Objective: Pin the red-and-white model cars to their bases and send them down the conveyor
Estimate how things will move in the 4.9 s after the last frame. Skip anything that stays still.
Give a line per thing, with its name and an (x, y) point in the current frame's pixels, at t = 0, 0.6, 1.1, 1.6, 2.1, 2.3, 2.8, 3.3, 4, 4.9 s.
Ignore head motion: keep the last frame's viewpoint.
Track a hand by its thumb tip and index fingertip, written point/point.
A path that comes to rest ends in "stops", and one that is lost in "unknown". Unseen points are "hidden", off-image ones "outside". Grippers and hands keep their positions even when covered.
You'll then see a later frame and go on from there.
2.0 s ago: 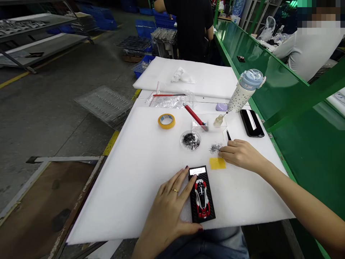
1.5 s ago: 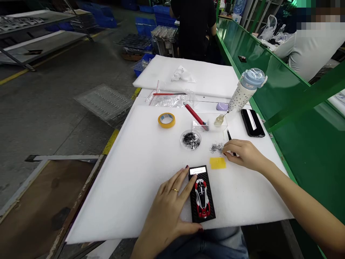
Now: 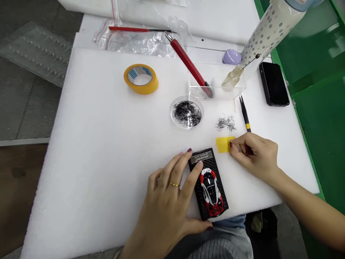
left hand: (215, 215)/(200, 166) (214, 217)/(200, 166) (215, 206)/(200, 166) (221, 207)/(200, 166) (221, 206)/(199, 165) (220, 204)/(200, 165) (220, 202)/(200, 165) (220, 206)/(200, 166) (225, 236)/(198, 180) (231, 242)/(200, 179)
right hand: (236, 142)/(237, 150) (241, 153)/(243, 163) (227, 195)/(225, 203) (222, 194)/(217, 206) (221, 195)/(218, 207) (220, 195)/(218, 208) (219, 196)/(217, 206) (221, 195)/(214, 204) (236, 181)/(224, 181) (229, 180)/(210, 185)

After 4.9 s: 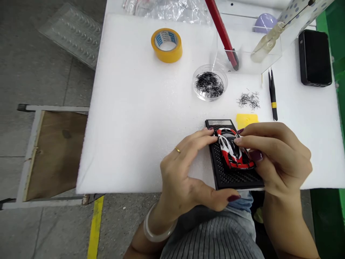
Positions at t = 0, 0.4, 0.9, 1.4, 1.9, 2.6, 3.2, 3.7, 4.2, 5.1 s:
red-and-white model car on black base: (233, 152) (233, 152) (233, 152) (233, 152) (234, 152) (234, 152) (234, 153) (234, 153) (237, 154) (229, 161)
left hand: (254, 193)/(223, 140) (254, 194)/(223, 140) (252, 195)/(222, 140) (248, 196)/(221, 139) (249, 198)/(220, 139) (254, 201)/(221, 140) (258, 206)/(221, 139) (256, 206)/(222, 140) (259, 199)/(225, 143) (218, 173)/(220, 168)
right hand: (252, 146)/(233, 146) (253, 146)/(232, 145) (253, 145)/(236, 145) (250, 146)/(232, 147) (256, 142)/(233, 140) (256, 144)/(237, 143) (254, 146)/(233, 146) (257, 147)/(235, 147) (265, 153)/(257, 145) (251, 174)/(250, 174)

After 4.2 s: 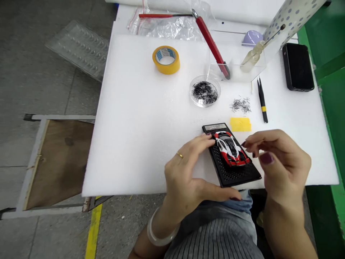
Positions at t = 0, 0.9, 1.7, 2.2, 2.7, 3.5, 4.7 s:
red-and-white model car on black base: (230, 153) (223, 162) (219, 166) stops
left hand: (248, 191)/(218, 143) (214, 172)/(216, 167) (214, 172)/(218, 174) (215, 172)/(219, 173) (215, 172)/(217, 174) (214, 170)/(218, 174) (225, 188)/(216, 166)
right hand: (252, 150)/(246, 144) (245, 173)/(244, 172) (229, 169)/(240, 173) (228, 169)/(240, 174) (227, 168)/(239, 175) (226, 168)/(241, 175) (246, 180)/(247, 174)

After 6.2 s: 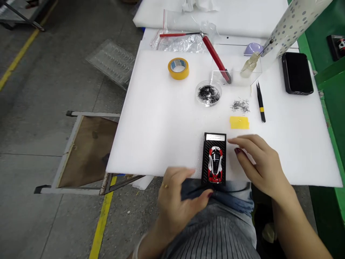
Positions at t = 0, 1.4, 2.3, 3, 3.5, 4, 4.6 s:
red-and-white model car on black base: (215, 160) (207, 136) (252, 176) (245, 176) (237, 179) (236, 169) (233, 179)
left hand: (202, 186)/(197, 174) (183, 137)/(187, 141) (291, 239)/(278, 205) unknown
right hand: (237, 150)/(226, 142) (240, 142)/(233, 122) unknown

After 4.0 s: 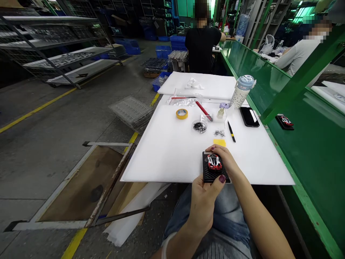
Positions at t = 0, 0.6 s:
left hand: (225, 174)/(223, 169) (220, 170)/(217, 164)
right hand: (211, 148)/(207, 151) (230, 136)/(228, 139)

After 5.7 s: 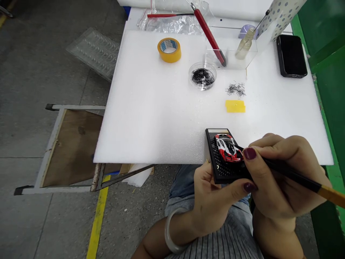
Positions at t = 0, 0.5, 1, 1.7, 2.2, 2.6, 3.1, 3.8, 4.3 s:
black tweezers with yellow band: hidden hidden (307, 165) (289, 105) stops
left hand: (265, 192)/(245, 173) (267, 192)/(247, 173) (260, 187)/(250, 179) (255, 185)/(245, 180) (254, 185)/(242, 170) (257, 186)/(243, 170) (255, 186)/(243, 169) (257, 186)/(242, 172) (250, 182)/(252, 180)

